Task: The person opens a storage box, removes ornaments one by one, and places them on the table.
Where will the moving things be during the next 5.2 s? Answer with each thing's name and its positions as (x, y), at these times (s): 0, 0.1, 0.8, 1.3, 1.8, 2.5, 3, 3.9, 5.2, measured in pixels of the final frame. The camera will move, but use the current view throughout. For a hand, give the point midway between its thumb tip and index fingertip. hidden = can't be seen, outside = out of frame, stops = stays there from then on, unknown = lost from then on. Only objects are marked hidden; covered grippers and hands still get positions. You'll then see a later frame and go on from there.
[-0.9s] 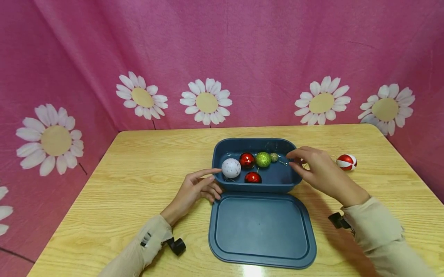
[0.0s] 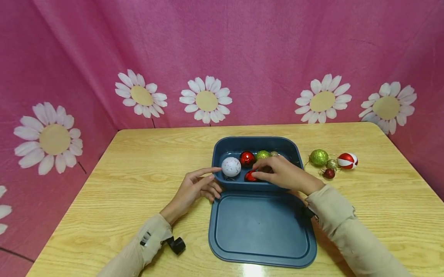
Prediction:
shiny red oval ornament: (252, 177) (252, 177) (252, 176) (255, 175) (260, 172) (267, 163) (278, 162) (313, 154) (340, 163)
right hand: (253, 172) (253, 172) (254, 172) (255, 172) (260, 168) (268, 161) (280, 161) (312, 153) (336, 160)

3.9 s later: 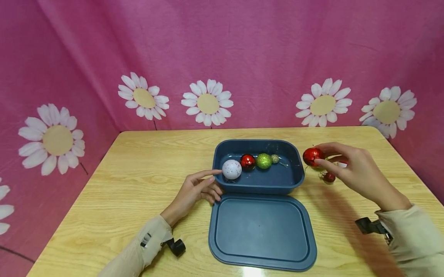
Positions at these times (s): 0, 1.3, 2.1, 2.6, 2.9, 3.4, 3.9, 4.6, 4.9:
shiny red oval ornament: (313, 157) (341, 166) (340, 175) (341, 176) (346, 173) stops
right hand: (313, 156) (337, 163) (336, 171) (338, 169) (339, 165) (324, 160) (293, 150) (274, 158) (273, 163)

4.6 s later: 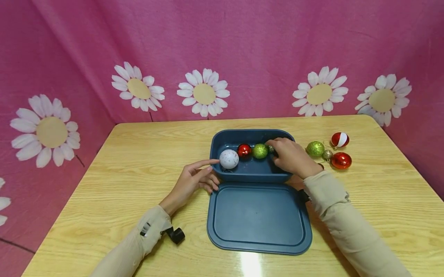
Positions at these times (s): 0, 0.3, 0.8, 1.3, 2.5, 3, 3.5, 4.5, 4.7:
small gold glitter ball ornament: (271, 149) (271, 154) (271, 155) (271, 154) (289, 144) (308, 137) (327, 128) (330, 141) (329, 143)
right hand: (271, 149) (270, 154) (269, 153) (267, 151) (286, 144) (306, 137) (323, 128) (327, 138) (326, 141)

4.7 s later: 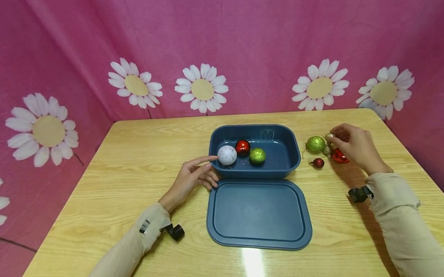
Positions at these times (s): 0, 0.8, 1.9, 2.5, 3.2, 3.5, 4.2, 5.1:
small gold glitter ball ornament: (330, 138) (321, 148) stops
green glitter ball ornament: (257, 156) (257, 156) (257, 156) (257, 157) (257, 158) (259, 155) (259, 154) (283, 138)
right hand: (327, 136) (327, 138) (281, 138) (258, 152) (259, 153) (261, 152) (262, 150) (285, 137)

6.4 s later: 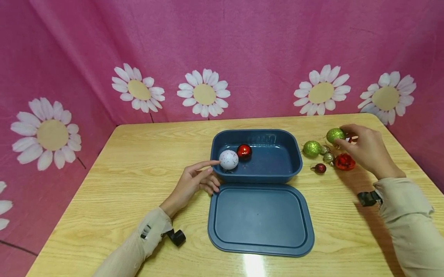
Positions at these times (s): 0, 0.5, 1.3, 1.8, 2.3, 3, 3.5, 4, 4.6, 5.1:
green glitter ball ornament: (336, 137) (332, 142) (328, 148) stops
shiny red ball ornament: (244, 152) (244, 152) (244, 152) (244, 152) (244, 152) (244, 152) (244, 154) (246, 154) (246, 153) (253, 145)
right hand: (335, 135) (330, 141) (328, 143) (317, 139) (283, 144) (250, 148) (243, 155) (244, 155) (244, 153) (251, 145)

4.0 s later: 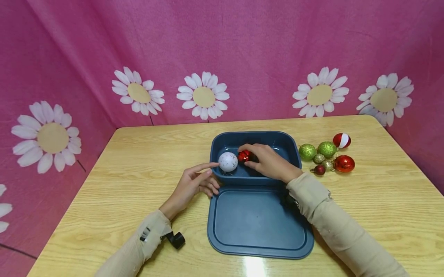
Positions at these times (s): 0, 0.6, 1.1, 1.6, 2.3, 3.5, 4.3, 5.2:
shiny red ball ornament: (245, 156) (246, 155) (252, 147) (260, 146) (278, 146) (317, 137) (317, 145) (318, 147)
right hand: (243, 157) (243, 155) (250, 147) (258, 147) (274, 148) (315, 137) (314, 144) (309, 140)

